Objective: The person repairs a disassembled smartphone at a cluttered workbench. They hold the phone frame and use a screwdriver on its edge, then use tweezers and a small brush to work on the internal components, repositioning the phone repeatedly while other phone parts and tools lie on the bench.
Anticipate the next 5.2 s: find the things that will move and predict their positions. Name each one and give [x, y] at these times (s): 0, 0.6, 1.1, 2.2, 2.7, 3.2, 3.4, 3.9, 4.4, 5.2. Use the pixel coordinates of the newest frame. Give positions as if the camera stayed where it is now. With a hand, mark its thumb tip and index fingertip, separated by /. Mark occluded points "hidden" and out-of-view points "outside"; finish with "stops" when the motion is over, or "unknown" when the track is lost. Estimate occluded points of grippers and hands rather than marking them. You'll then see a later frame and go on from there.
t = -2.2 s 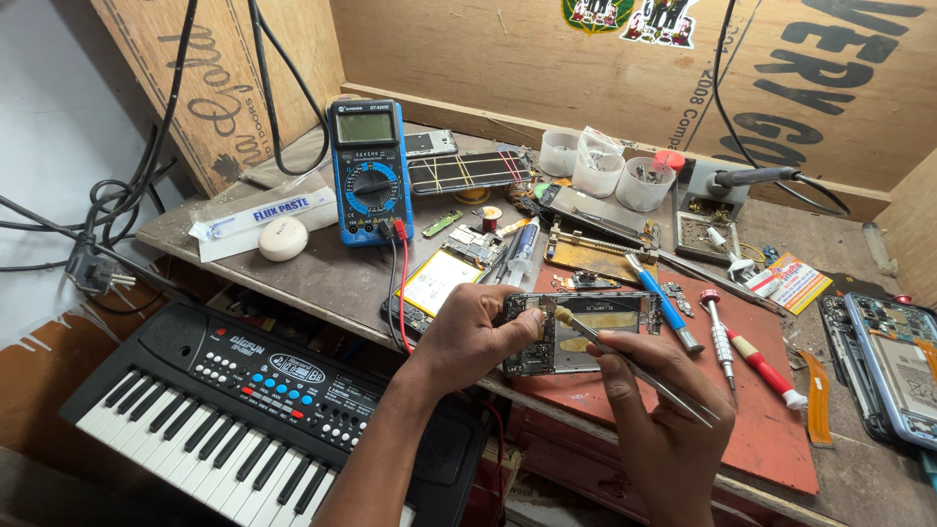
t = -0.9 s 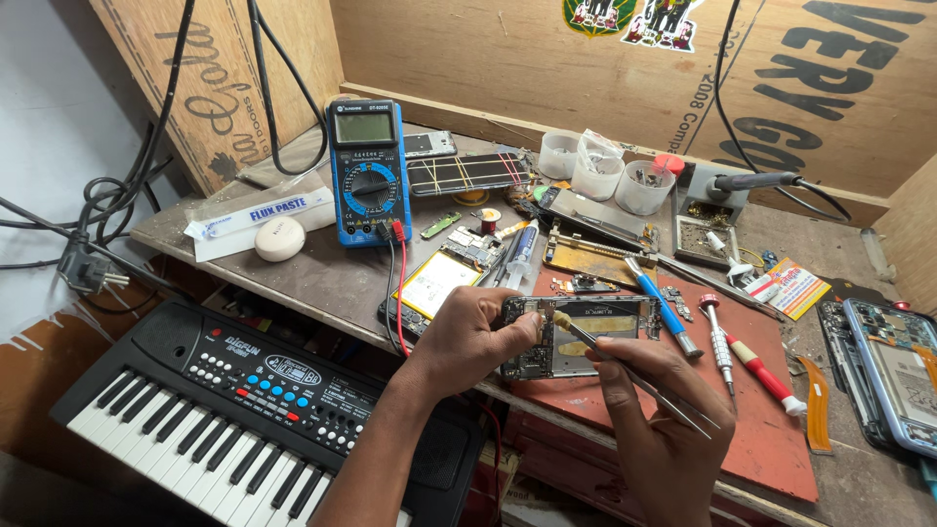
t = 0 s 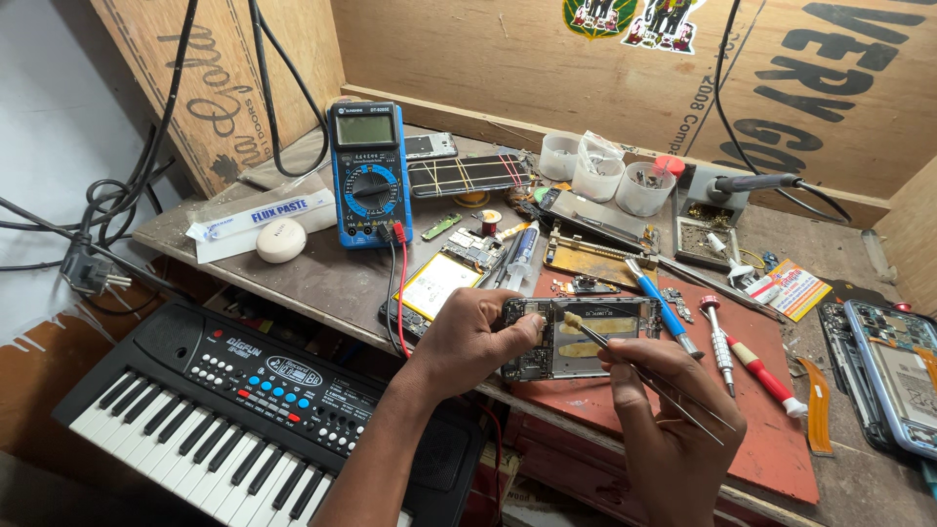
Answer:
metal tweezer-like tool with tape-wrapped tip: [641, 375] [638, 372] [648, 366] [643, 359] [644, 360] [640, 360] [639, 360] [671, 368] [658, 374] [644, 373]
left hand: [539, 323]/[540, 328] [539, 323]/[540, 329] [540, 324]/[537, 331] [538, 324]/[542, 324] [538, 324]/[542, 319] [539, 325]/[543, 324] [538, 325]/[543, 323] [538, 329]/[542, 328] [534, 339]/[534, 341] [535, 346]/[545, 330]
right hand: [620, 366]/[618, 344] [615, 366]/[613, 343] [627, 362]/[624, 342] [629, 355]/[623, 338] [626, 356]/[621, 337] [623, 357]/[618, 337] [625, 359]/[619, 339] [663, 362]/[658, 346] [636, 369]/[631, 352] [621, 372]/[614, 347]

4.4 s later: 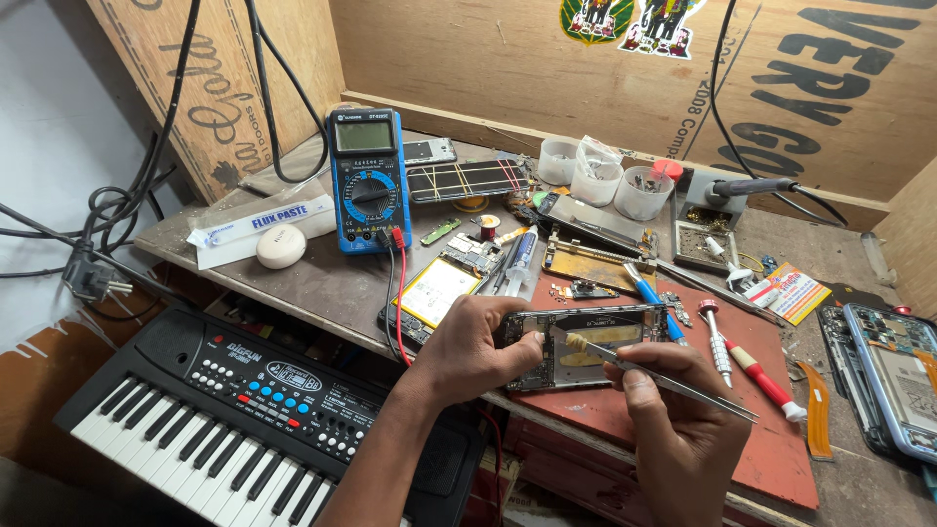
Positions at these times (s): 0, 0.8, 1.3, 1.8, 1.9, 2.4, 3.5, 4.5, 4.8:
right hand: [636, 373]/[630, 356] [621, 376]/[614, 351] stops

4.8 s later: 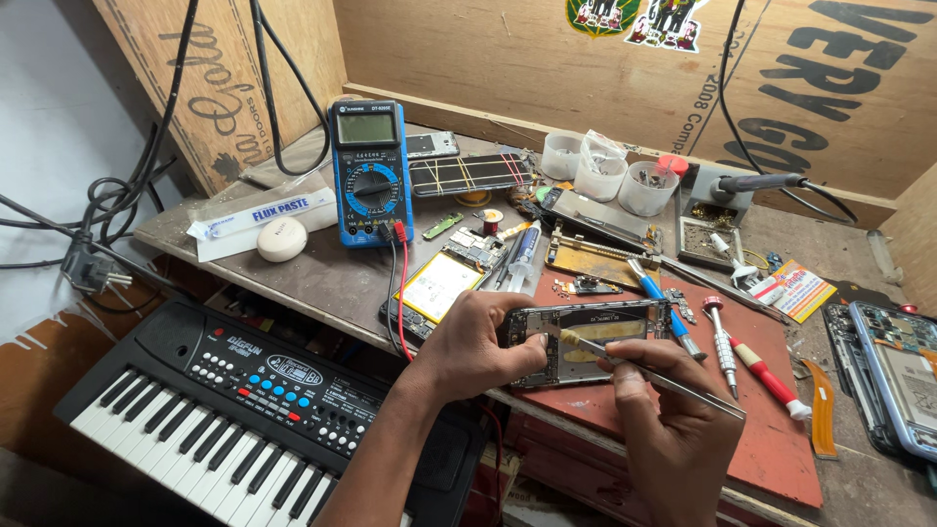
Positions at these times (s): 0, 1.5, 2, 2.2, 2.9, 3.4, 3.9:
disassembled smartphone frame: [587, 343] [591, 345] [588, 339] [587, 338] [580, 332] [576, 330] [569, 335]
metal tweezer-like tool with tape-wrapped tip: [649, 373] [687, 373] [686, 371] [686, 372] [682, 372] [676, 369] [701, 357]
left hand: [538, 348]/[548, 331] [550, 346]/[553, 332] [551, 328]/[550, 333] [550, 328]/[553, 328] [549, 326]/[550, 319] [542, 329]/[542, 319] [537, 334]/[539, 327]
right hand: [627, 369]/[618, 349] [666, 368]/[662, 350] [666, 369]/[664, 350] [665, 370]/[661, 350] [661, 368]/[660, 348] [655, 363]/[653, 344] [693, 357]/[692, 339]

